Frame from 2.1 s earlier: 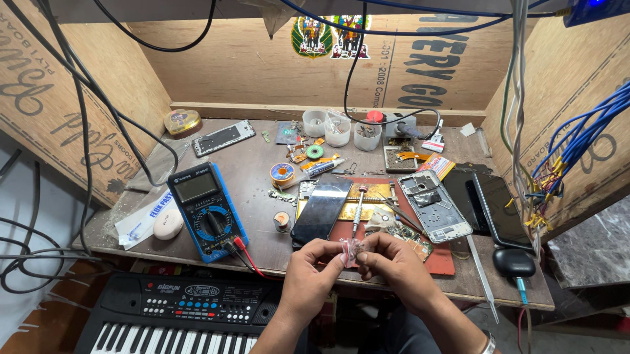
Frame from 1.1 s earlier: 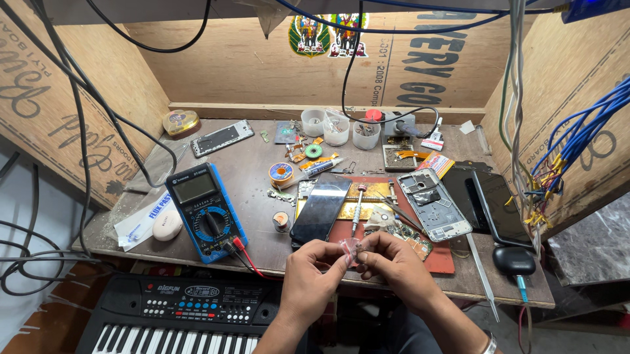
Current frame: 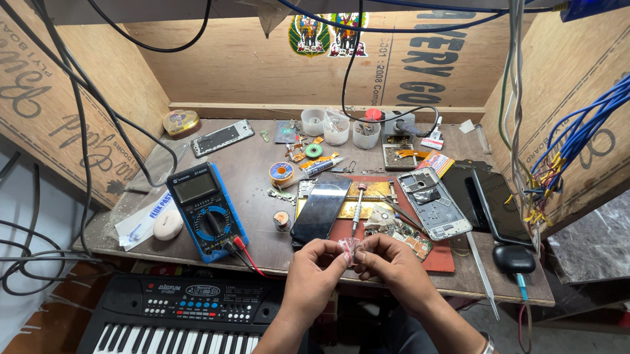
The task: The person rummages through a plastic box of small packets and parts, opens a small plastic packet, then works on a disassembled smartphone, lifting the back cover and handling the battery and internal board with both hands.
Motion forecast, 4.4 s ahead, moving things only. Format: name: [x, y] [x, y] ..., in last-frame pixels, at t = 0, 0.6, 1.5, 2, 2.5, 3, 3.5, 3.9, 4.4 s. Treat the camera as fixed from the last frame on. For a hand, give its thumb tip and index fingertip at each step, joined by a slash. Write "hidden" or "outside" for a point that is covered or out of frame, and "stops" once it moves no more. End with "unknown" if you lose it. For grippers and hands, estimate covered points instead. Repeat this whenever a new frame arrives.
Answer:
small clear plastic packet: [350, 250] [351, 248] [354, 248] [358, 251] [356, 246] [375, 247] [404, 235] [395, 239] [367, 249]
tiny orange flex cable: hidden hidden hidden hidden hidden [332, 246] [342, 245] [349, 243] [349, 243]
left hand: [349, 256]/[348, 254] [347, 253]/[344, 255] [346, 248]/[345, 252] [349, 252]/[346, 255] [348, 247]/[348, 249] [336, 236]/[337, 237] [347, 251]/[349, 246] [361, 258]/[356, 242] [361, 250]/[359, 246]
right hand: [361, 255]/[357, 253] [361, 254]/[359, 248] [371, 244]/[367, 245] [365, 250]/[368, 233] [367, 248]/[368, 236] [387, 240]/[388, 227] [417, 228]/[415, 221] [407, 232]/[408, 224] [383, 242]/[384, 236]

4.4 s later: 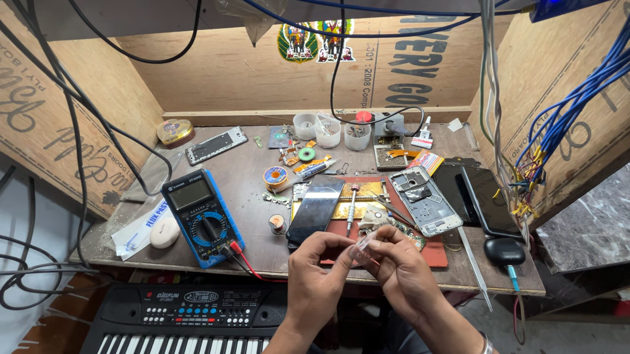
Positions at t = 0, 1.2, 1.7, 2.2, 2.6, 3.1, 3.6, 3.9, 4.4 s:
small clear plastic packet: [362, 248] [354, 245] [355, 247] [352, 251] [354, 248] [350, 249] [352, 248] [354, 252] [340, 286]
left hand: [356, 248]/[353, 245] [338, 251]/[321, 247] [345, 255]/[350, 247] [345, 254]/[342, 254] [344, 253]/[348, 252] [342, 247]/[346, 244] [350, 254]/[348, 248] [348, 254]/[347, 251] [328, 276]/[327, 278]
right hand: [377, 240]/[379, 235] [377, 240]/[380, 232] [376, 239]/[378, 230] [370, 244]/[370, 235] [375, 238]/[376, 231] [371, 242]/[371, 234] [364, 251]/[367, 233] [364, 254]/[368, 235] [352, 273]/[378, 258]

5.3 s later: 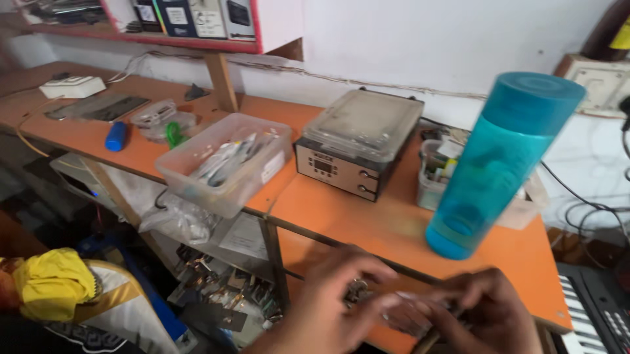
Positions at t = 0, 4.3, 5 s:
right hand: [438, 304]/[469, 298] outside unknown

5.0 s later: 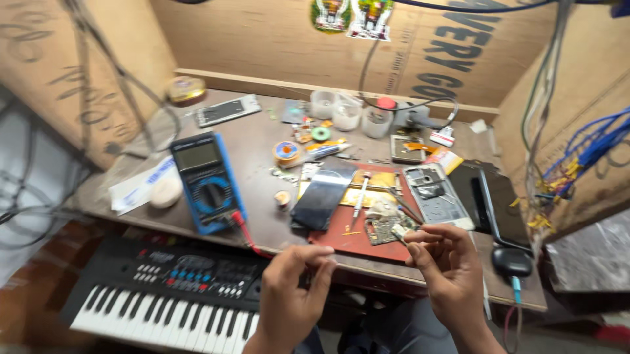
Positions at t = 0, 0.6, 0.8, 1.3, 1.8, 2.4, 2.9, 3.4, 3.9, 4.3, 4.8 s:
black smartphone with exposed battery: [322, 197] [322, 197] [322, 197] [322, 197] [322, 197] [322, 197] [322, 197] [322, 197] [322, 197] [326, 191] [328, 184]
tiny orange flex cable: [350, 232] [350, 232] [350, 232] [350, 232] [348, 234] [354, 226] [364, 236] [389, 238] [411, 240] [403, 250] [401, 254]
left hand: [330, 262]/[325, 252] [319, 210]/[314, 197] [316, 212]/[312, 202] [322, 214]/[320, 208] [322, 214]/[321, 208] [337, 227]/[327, 207] [360, 244]/[351, 232] [364, 283]/[363, 279] [335, 221]/[319, 190] [342, 213]/[318, 167] [341, 200]/[321, 163]
right hand: [413, 251]/[425, 230] [447, 233]/[461, 219] [450, 224]/[462, 211] [363, 246]/[360, 226] [358, 239]/[355, 229] [358, 234]/[381, 214] [366, 247]/[397, 222] [367, 263]/[369, 250] [407, 256]/[415, 242] [399, 266]/[406, 261] [400, 269]/[405, 263]

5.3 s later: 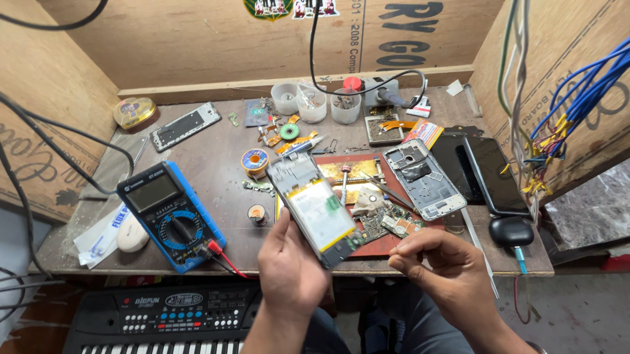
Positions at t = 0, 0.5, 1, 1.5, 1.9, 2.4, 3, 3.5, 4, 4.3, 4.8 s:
black smartphone with exposed battery: [315, 209] [351, 237] [352, 244] [351, 247] [350, 248] [353, 248] [357, 253] [368, 269] [372, 280] [376, 281] [378, 286]
tiny orange flex cable: [391, 252] [343, 268] [340, 273] [338, 275] [337, 277] [341, 274] hidden hidden hidden hidden hidden
left hand: [277, 209]/[313, 184] [311, 241]/[363, 213] [314, 257]/[363, 221] [320, 261]/[367, 228] [316, 263]/[368, 230] [336, 272]/[356, 222] [339, 272]/[358, 224] [346, 272]/[366, 230] [353, 279]/[363, 220] [356, 280]/[364, 220] [353, 281]/[368, 222]
right hand: [400, 266]/[402, 255] [355, 280]/[359, 267] [350, 285]/[352, 268] [353, 293]/[349, 271] [352, 296]/[348, 272] [356, 300]/[348, 271] [357, 316]/[343, 269] [384, 274]/[383, 245] [363, 271]/[363, 228] stops

